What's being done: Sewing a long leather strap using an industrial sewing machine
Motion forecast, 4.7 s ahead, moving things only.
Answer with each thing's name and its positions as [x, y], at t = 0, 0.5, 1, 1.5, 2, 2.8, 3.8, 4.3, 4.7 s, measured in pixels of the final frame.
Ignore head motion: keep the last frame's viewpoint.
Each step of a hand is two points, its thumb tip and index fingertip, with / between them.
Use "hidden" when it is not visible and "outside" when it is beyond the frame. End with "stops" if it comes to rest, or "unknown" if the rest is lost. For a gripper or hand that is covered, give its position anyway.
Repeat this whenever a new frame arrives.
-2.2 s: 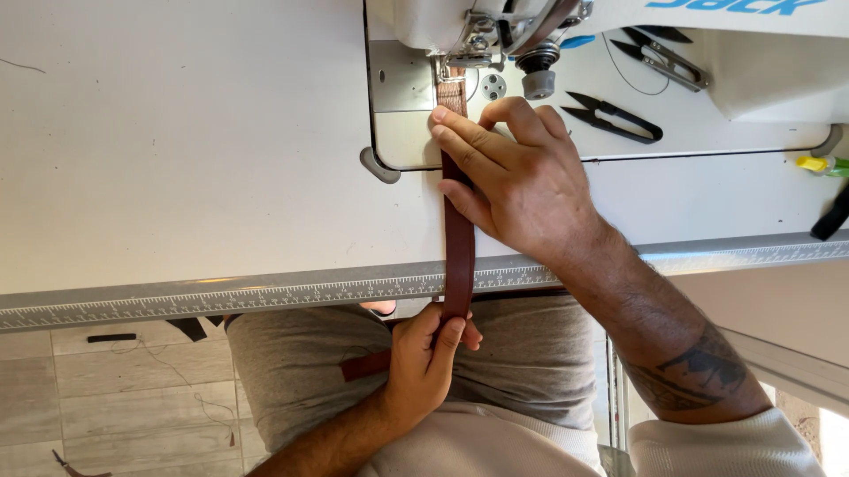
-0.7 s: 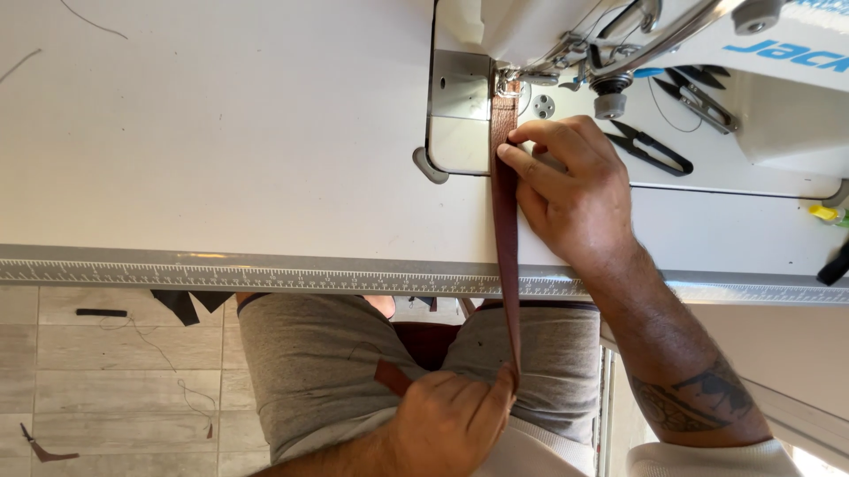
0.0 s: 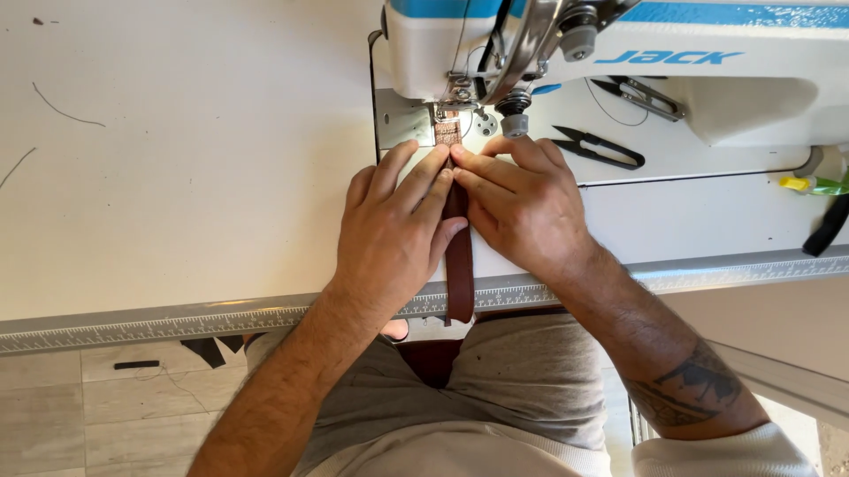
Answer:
long brown leather strap: [458, 212] [453, 232] [455, 227] [456, 227] [458, 224] [456, 237] stops
left hand: [466, 216]/[450, 166] [458, 212]/[445, 161] [453, 210]/[443, 165] [447, 205]/[443, 158] [454, 203]/[448, 172] [469, 215]/[446, 172] stops
right hand: [473, 177]/[453, 170] [473, 176]/[449, 158] [475, 171]/[452, 148] [484, 176]/[452, 159] [478, 175]/[454, 162] [481, 168]/[453, 148] [479, 177]/[451, 159] [477, 177]/[452, 162] [475, 170]/[447, 146]

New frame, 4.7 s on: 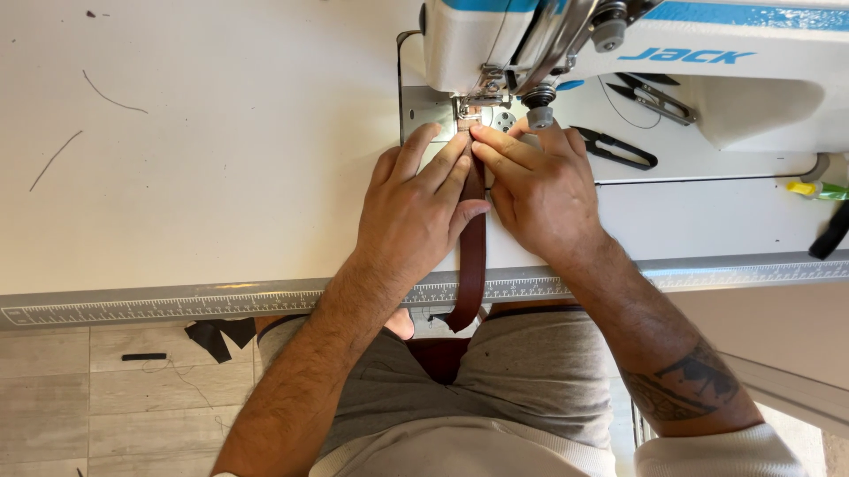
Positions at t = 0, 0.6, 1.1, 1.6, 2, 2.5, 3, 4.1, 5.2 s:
long brown leather strap: [472, 228] [474, 233] [473, 239] [477, 236] [477, 239] [480, 237] [479, 240] [477, 243] [476, 211]
left hand: [493, 202]/[467, 157] [500, 211]/[470, 163] [496, 215]/[469, 175] [497, 215]/[472, 165] [500, 221]/[472, 167] [500, 218]/[473, 168] [501, 220]/[471, 169] [501, 224]/[470, 174] [504, 229]/[473, 169]
right hand: [497, 166]/[472, 143] [500, 175]/[475, 151] [496, 177]/[472, 161] [499, 172]/[476, 154] [503, 165]/[476, 143] [501, 173]/[477, 157] [501, 170]/[476, 153] [502, 175]/[475, 165] [502, 170]/[475, 160]

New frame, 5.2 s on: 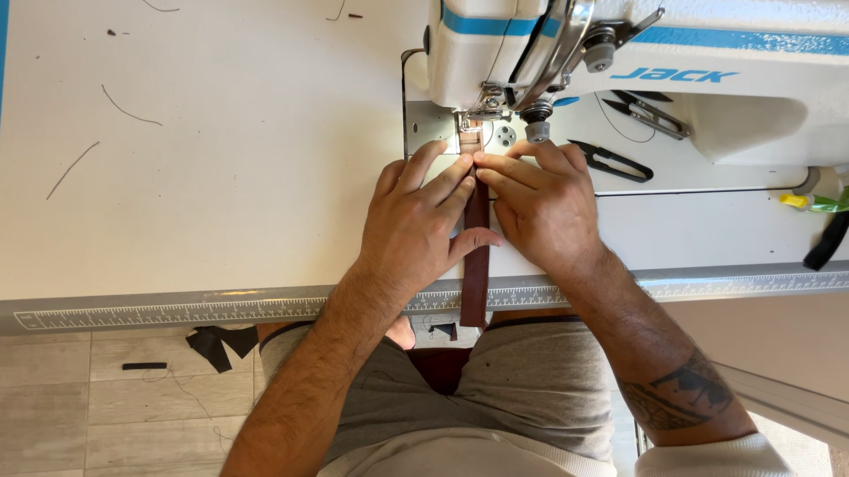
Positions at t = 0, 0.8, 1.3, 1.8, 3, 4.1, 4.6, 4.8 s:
long brown leather strap: [476, 220] [475, 216] [473, 215] [474, 229] [480, 225] [481, 219] [477, 199] [478, 197]
left hand: [503, 237]/[473, 180] [502, 238]/[470, 193] [489, 216]/[473, 193] [475, 211]/[474, 200] [482, 204]/[473, 183] [480, 205]/[474, 179] [477, 204]/[469, 169] [469, 204]/[471, 183]
right hand: [501, 181]/[475, 172] [501, 185]/[474, 174] [483, 207]/[474, 186] [487, 206]/[470, 185] [500, 197]/[473, 162] [495, 197]/[471, 168] [499, 187]/[472, 153] [510, 186]/[480, 162]

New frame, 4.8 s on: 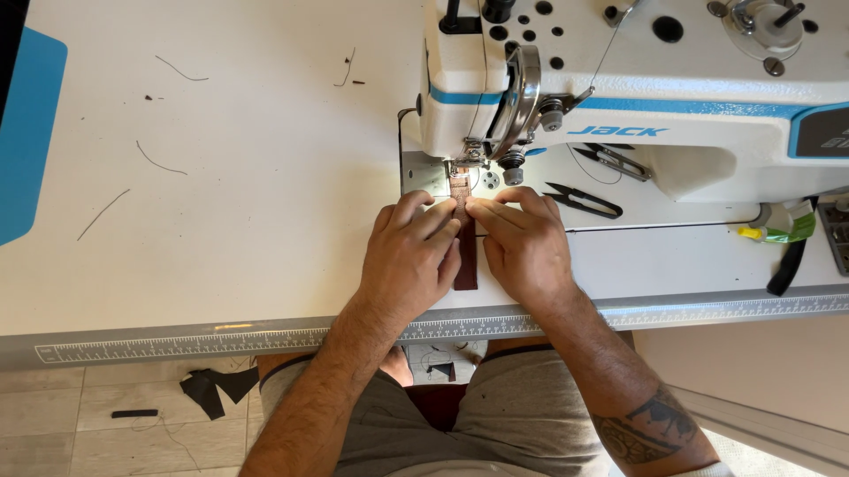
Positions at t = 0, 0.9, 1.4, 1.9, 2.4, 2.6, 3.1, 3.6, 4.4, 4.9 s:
long brown leather strap: [466, 233] [465, 227] [464, 224] [463, 220] [459, 204] [460, 202] [460, 197] [452, 187] [456, 195] [460, 196]
right hand: [494, 223]/[466, 202] [485, 217]/[460, 194] [483, 230]/[460, 209] [480, 222]/[460, 197] [488, 230]/[464, 213] [486, 230]/[464, 215] [487, 224]/[462, 200] [488, 224]/[461, 205] [482, 241]/[460, 226] [482, 240]/[460, 222]

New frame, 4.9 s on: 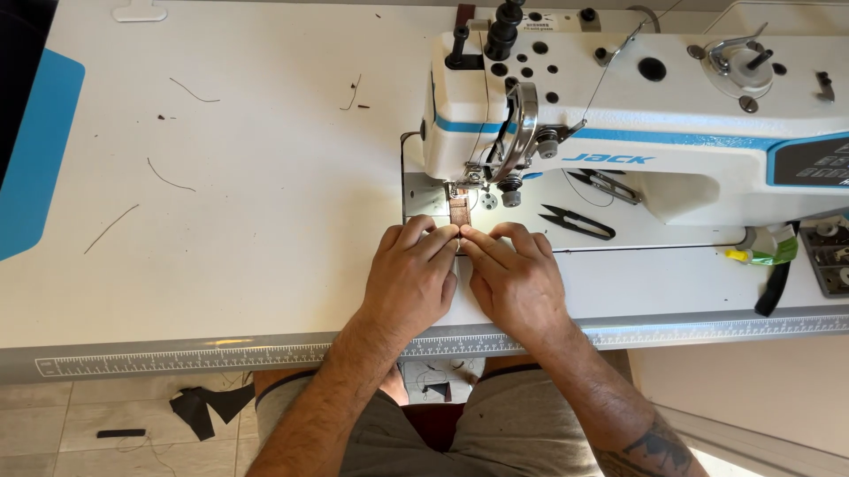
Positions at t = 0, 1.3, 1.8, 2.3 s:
long brown leather strap: [460, 217] [462, 203] stops
right hand: [481, 260]/[460, 242] [481, 237]/[464, 220] [512, 240]/[494, 209] [515, 236]/[496, 205]

